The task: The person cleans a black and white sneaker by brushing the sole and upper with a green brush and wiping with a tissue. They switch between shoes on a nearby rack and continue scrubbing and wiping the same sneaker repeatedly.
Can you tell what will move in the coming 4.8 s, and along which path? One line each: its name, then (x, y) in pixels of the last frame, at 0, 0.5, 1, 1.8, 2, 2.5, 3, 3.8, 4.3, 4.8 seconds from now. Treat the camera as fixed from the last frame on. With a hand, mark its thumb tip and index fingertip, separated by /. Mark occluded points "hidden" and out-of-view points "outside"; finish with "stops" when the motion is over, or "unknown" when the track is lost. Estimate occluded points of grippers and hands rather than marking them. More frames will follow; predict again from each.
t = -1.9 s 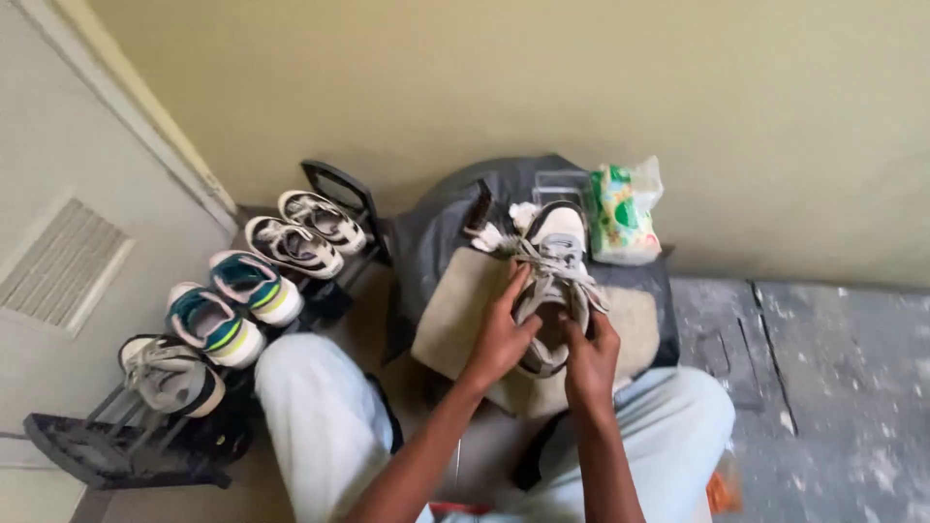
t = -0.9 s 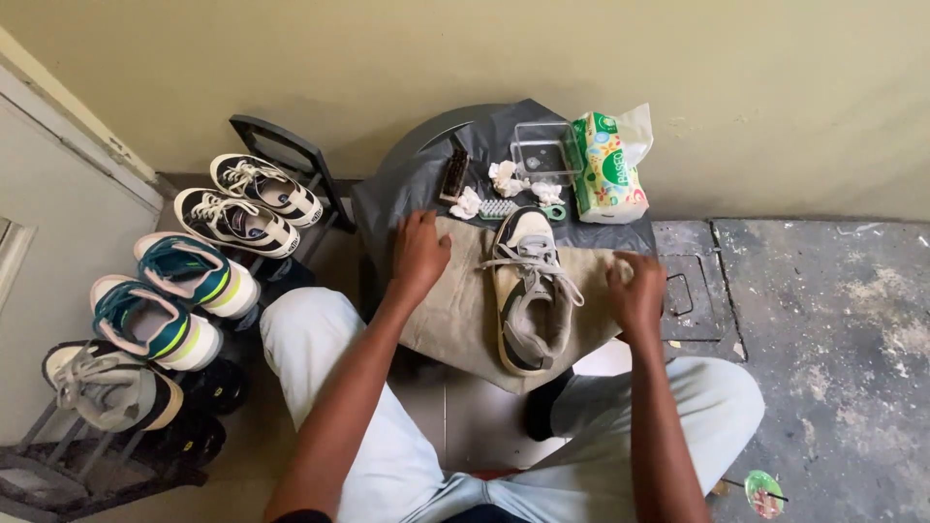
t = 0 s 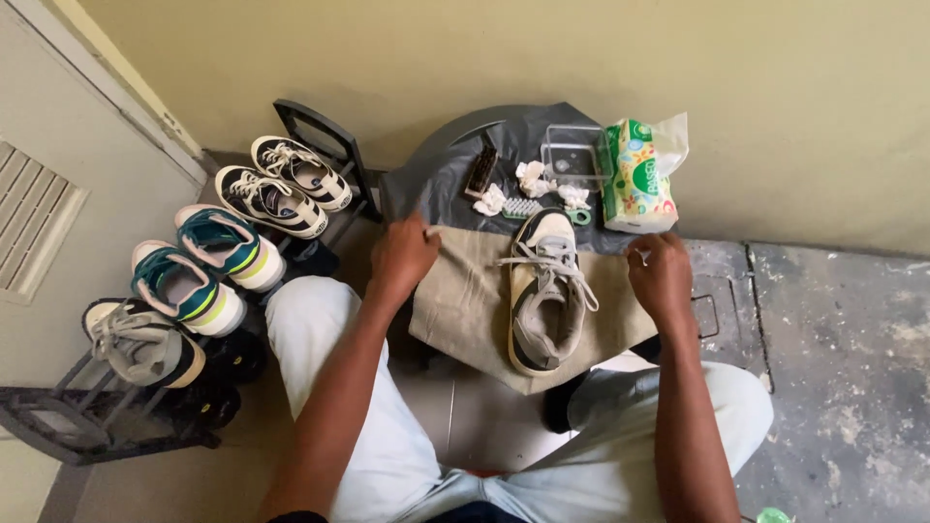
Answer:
gray and white sneaker: (546, 291) (546, 291) (546, 291) (549, 289) (547, 289) (546, 289) (548, 291) (546, 294) (535, 284) (210, 272)
left hand: (437, 240)/(429, 237) (426, 314)/(407, 290) (542, 290)/(528, 242) (532, 307)/(531, 236) (537, 304)/(525, 233) (539, 303)/(524, 241) (536, 297)/(537, 234) (545, 293)/(532, 246) (519, 297)/(494, 262) (155, 376)/(77, 353)
right hand: (634, 254)/(635, 248) (589, 280)/(585, 269) (567, 307)/(571, 267) (579, 292)/(567, 261) (571, 303)/(567, 262) (557, 294)/(558, 254) (561, 295)/(558, 256) (555, 301)/(559, 259) (554, 299)/(562, 258) (218, 315)/(206, 270)

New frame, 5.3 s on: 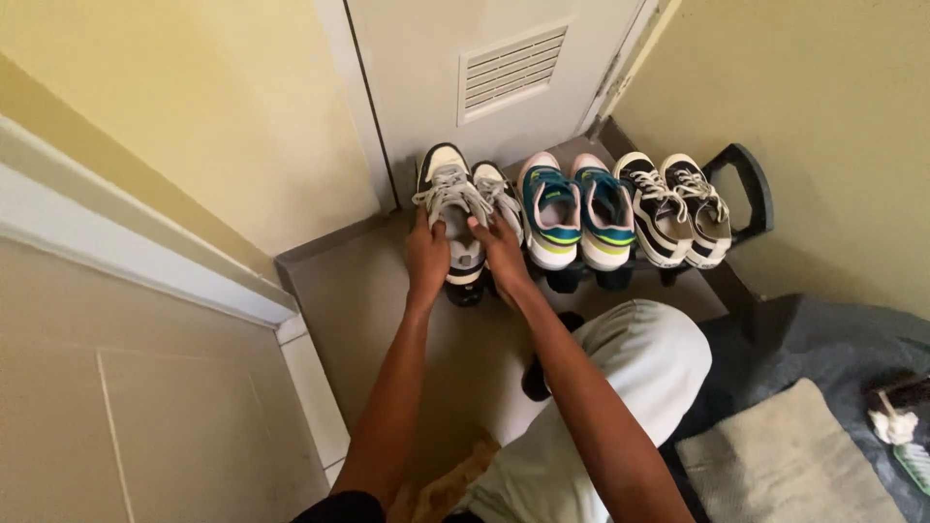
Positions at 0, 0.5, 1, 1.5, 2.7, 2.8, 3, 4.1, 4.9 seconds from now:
black and white sneaker: (697, 209) (697, 209) (697, 209) (697, 209) (701, 209) (694, 210) (690, 209) outside outside
left hand: (437, 218)/(423, 201) (445, 208)/(425, 200) (486, 205)/(450, 192) (622, 199)/(589, 174) (731, 208)/(722, 228) (726, 221)/(718, 235) (727, 236)/(719, 245) outside outside
right hand: (470, 216)/(491, 208) (451, 216)/(475, 203) (505, 210)/(510, 199) (649, 204)/(649, 193) (746, 241)/(733, 258) (734, 243)/(725, 258) (714, 245)/(722, 263) outside outside

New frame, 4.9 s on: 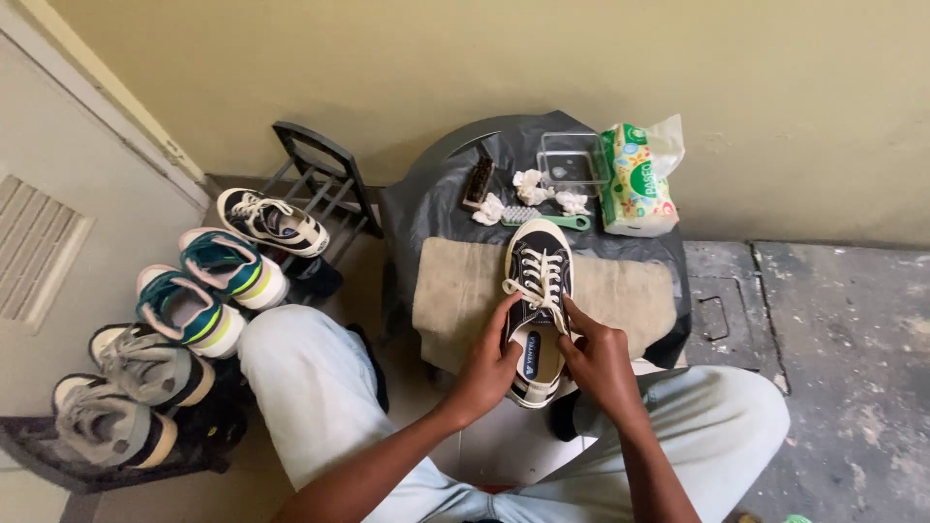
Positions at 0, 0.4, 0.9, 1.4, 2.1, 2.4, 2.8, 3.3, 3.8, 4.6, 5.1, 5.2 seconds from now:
black and white sneaker: (538, 309) (545, 303) (553, 304) (562, 293) (556, 298) (562, 300) (522, 301) (495, 309) (497, 311) (507, 257) (514, 282) (512, 289)
green brush: (545, 218) (545, 218) (545, 218) (537, 216) (543, 213) (555, 205) (618, 148) (601, 156) (601, 154) (623, 152) (645, 294) (630, 315)
left hand: (515, 346)/(521, 287) (541, 364)/(549, 338) (559, 356)/(561, 332) (585, 334)/(579, 318) (613, 348)/(582, 296) (591, 338)/(569, 291) (500, 319)/(499, 278) (460, 344)/(460, 298) (460, 349)/(461, 299) (494, 297)/(501, 246) (486, 286)/(514, 260) (488, 290)/(517, 264)
right hand: (566, 338)/(564, 295) (583, 324)/(578, 297) (560, 196)/(551, 192) (579, 230)/(576, 234) (586, 234)/(581, 236) (597, 215)/(595, 220) (650, 180)/(640, 168) (616, 168)/(611, 161) (616, 168)/(611, 162) (641, 172)/(648, 178) (649, 324)/(639, 307) (641, 348)/(629, 377)

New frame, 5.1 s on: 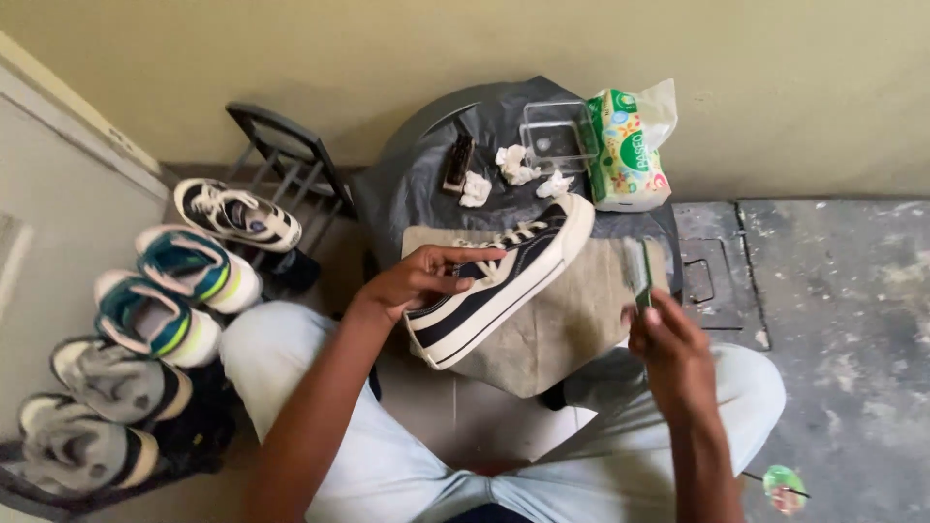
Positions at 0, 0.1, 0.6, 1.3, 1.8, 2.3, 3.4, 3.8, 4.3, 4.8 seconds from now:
black and white sneaker: (501, 280) (500, 289) (494, 294) (488, 291) (486, 291) (484, 294) (491, 292) stops
green brush: (639, 282) (624, 306) (516, 334) (547, 304) (570, 282) (549, 291) (477, 357) (459, 366) (486, 336) (528, 318)
left hand: (472, 289)/(500, 255) (475, 292)/(504, 260) (475, 292)/(503, 265) (466, 290)/(493, 265) (469, 288)/(489, 260) (467, 291)/(491, 269) (469, 282)/(483, 264) stops
right hand: (645, 316)/(633, 296) (638, 343)/(625, 371) (538, 369)/(530, 352) (572, 339)/(555, 322) (582, 318)/(576, 294) (578, 330)/(556, 307) (494, 387)/(484, 367) (486, 398)/(465, 377) (509, 373)/(495, 361) (564, 358)/(538, 329)

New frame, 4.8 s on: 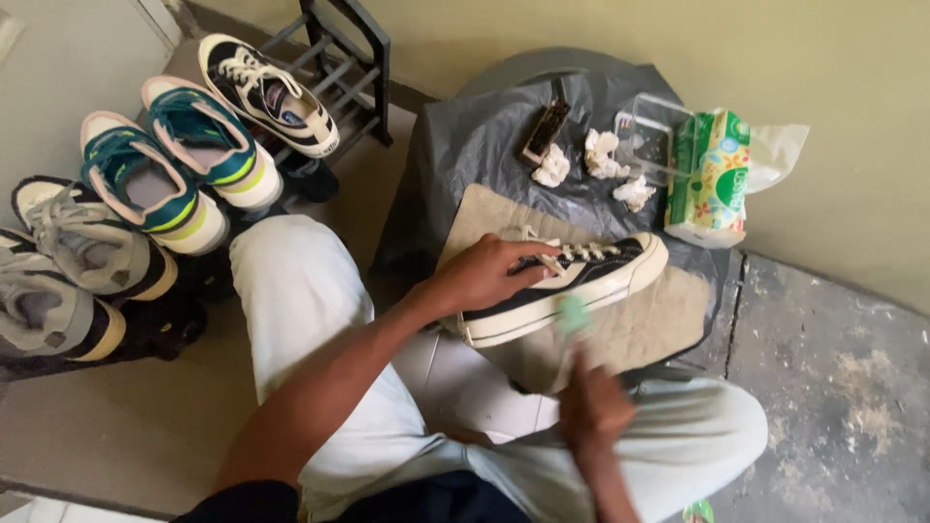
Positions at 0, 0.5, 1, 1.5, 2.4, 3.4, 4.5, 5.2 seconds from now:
green brush: (573, 320) (616, 308) (601, 316) (548, 338) (480, 354) (505, 338) (562, 328) (526, 344)
right hand: (596, 371)/(581, 335) (614, 349)/(622, 328) (594, 353)/(605, 334) (557, 386)/(548, 359) (503, 402)/(491, 370) (526, 379)/(525, 353) (578, 371)/(581, 345) (547, 387)/(539, 358)

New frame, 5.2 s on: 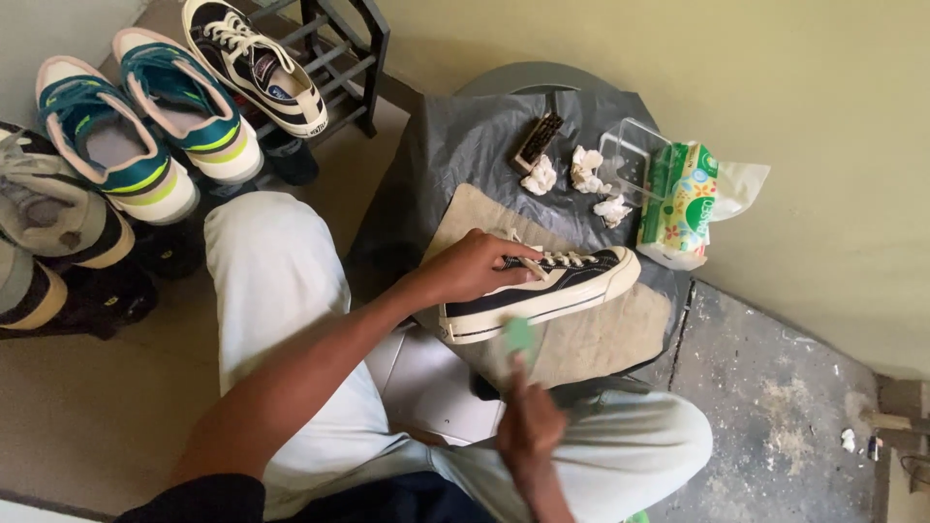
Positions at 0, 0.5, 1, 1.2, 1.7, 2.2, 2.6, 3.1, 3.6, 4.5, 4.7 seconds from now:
black and white sneaker: (539, 292) (539, 288) (537, 291) (538, 290) (534, 291) (536, 289) (533, 290) (534, 291) (539, 311) (505, 268) (517, 275)
green brush: (517, 341) (491, 356) (466, 350) (514, 323) (494, 327) (539, 309) (623, 280) (638, 304) (623, 332) stops
crumpled white tissue: (612, 211) (612, 211) (612, 211) (612, 211) (612, 211) (612, 211) (612, 211) (612, 211) (612, 211) (663, 244) (624, 276)
left hand: (532, 279)/(542, 261) (530, 277)/(541, 259) (530, 279)/(540, 261) (531, 277)/(539, 258) (528, 279)/(537, 257) (526, 274)/(536, 256) (520, 269)/(533, 253) (522, 273)/(524, 240) (526, 318)/(520, 280) (458, 274)/(441, 250) (481, 277)/(463, 252)
right hand: (524, 388)/(519, 358) (495, 394)/(491, 368) (476, 398)/(469, 367) (516, 372)/(524, 347) (513, 374)/(523, 350) (553, 361)/(561, 338) (636, 308)/(647, 283) (644, 329)/(632, 324) (664, 279)/(663, 275) (664, 261)/(680, 240) (629, 300)/(629, 276)

